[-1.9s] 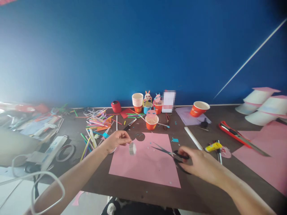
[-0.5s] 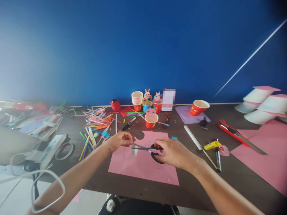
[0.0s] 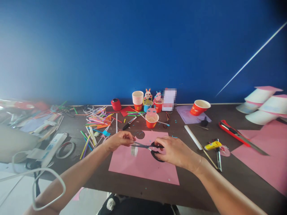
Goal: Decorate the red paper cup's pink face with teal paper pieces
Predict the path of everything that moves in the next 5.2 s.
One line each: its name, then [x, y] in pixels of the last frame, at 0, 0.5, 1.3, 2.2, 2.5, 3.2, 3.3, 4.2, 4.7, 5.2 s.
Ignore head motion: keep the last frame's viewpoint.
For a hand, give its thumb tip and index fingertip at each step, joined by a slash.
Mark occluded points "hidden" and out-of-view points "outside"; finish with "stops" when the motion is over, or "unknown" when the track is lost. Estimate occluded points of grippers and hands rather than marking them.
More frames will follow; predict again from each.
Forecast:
clear tape roll: [134, 150] [134, 152] [133, 154] [134, 166] stops
black-handled scissors: [148, 147] [146, 147] [146, 148] [160, 148] [158, 146] stops
small piece of clear tape: hidden hidden hidden [137, 121] [142, 117] [159, 101] [160, 103] [148, 111] hidden hidden
left hand: [134, 142]/[132, 141] [135, 144]/[133, 143] [135, 145]/[133, 144] [138, 121]/[136, 120] [142, 123]/[141, 115] [141, 119]/[139, 116] [141, 116]/[141, 116] [147, 113]/[147, 115] [146, 113]/[148, 114] [146, 112]/[146, 113]
right hand: [159, 153]/[156, 145] [156, 151]/[157, 148] [155, 152]/[155, 149] [169, 152]/[168, 150] [145, 119]/[143, 117] [160, 98]/[159, 100] [160, 99]/[160, 101] [149, 107]/[148, 108] [147, 109]/[147, 110] [146, 109]/[147, 111]

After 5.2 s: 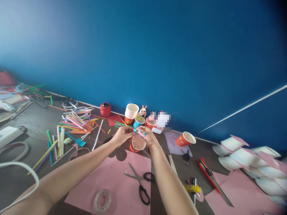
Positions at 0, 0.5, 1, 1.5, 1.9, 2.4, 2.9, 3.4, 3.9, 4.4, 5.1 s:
right hand: [138, 129]/[137, 130] [138, 129]/[137, 130] [138, 129]/[138, 130] [137, 129]/[138, 130] [137, 129]/[138, 129] [137, 130]/[138, 129] [137, 130]/[138, 130] [138, 131]/[137, 131] [139, 132]/[138, 131] [145, 130]/[138, 132] [137, 133]/[135, 131]

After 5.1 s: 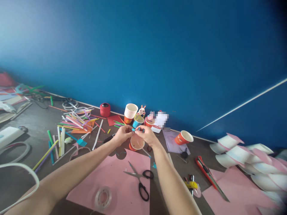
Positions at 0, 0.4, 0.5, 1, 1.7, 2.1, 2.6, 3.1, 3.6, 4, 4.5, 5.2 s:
right hand: [136, 131]/[135, 130] [137, 131]/[135, 129] [138, 131]/[136, 130] [138, 130]/[136, 130] [139, 131]/[136, 130] [139, 132]/[136, 126] [139, 132]/[136, 130] [139, 136]/[134, 130] [145, 128]/[142, 124] [137, 126]/[138, 130] [138, 130]/[137, 132] [138, 131]/[137, 133]

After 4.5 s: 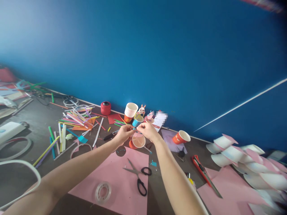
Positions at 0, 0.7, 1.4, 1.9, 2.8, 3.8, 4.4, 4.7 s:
left hand: [137, 130]/[135, 130] [137, 130]/[135, 131] [137, 131]/[135, 131] [136, 132]/[134, 132] [137, 146]/[135, 131] [139, 149]/[139, 138] [137, 149]/[139, 138] [136, 151]/[137, 140]
right hand: [138, 128]/[137, 130] [138, 129]/[137, 131] [139, 129]/[137, 130] [141, 126]/[141, 122] [144, 156]/[142, 149] [145, 143]/[141, 146] stops

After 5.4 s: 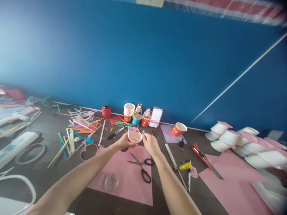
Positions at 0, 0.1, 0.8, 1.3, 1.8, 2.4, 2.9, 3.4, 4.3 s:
clear tape roll: [110, 182] [110, 182] [110, 182] [110, 182] [110, 182] [110, 182] [110, 182] [110, 182] [123, 178]
left hand: [138, 145]/[137, 134] [138, 145]/[136, 134] [132, 143]/[134, 131] [133, 132]/[133, 131] [133, 132]/[132, 132] [134, 134]/[133, 128] [133, 147]/[134, 133] unknown
right hand: [143, 134]/[143, 139] [143, 135]/[142, 140] [139, 137]/[139, 140] [137, 136]/[139, 140] [139, 137]/[138, 139] [139, 137]/[138, 142] [139, 137]/[138, 142] [130, 164]/[130, 165] [123, 185]/[122, 179]

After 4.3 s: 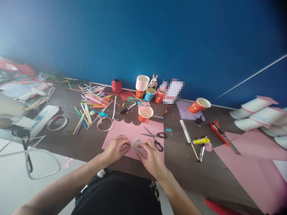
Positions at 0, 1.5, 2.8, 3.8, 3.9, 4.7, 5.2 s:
clear tape roll: [138, 146] [132, 141] [131, 142] [144, 149] stops
black-handled scissors: [153, 136] [160, 137] [146, 141] [151, 139] [152, 138] [156, 139] [156, 139]
small piece of clear tape: hidden hidden hidden [142, 124] [144, 124] [158, 124] [159, 126]
left hand: [131, 146]/[131, 147] [131, 136]/[132, 136] [132, 135]/[134, 136] [143, 122]/[139, 123] [146, 123]/[141, 123] [153, 127]/[156, 129] [153, 130]/[154, 131]
right hand: [139, 151]/[137, 147] [166, 143]/[167, 142] [152, 146]/[153, 142] [157, 145]/[158, 142] [157, 145]/[159, 144] [162, 122]/[157, 127] [163, 123]/[162, 130]

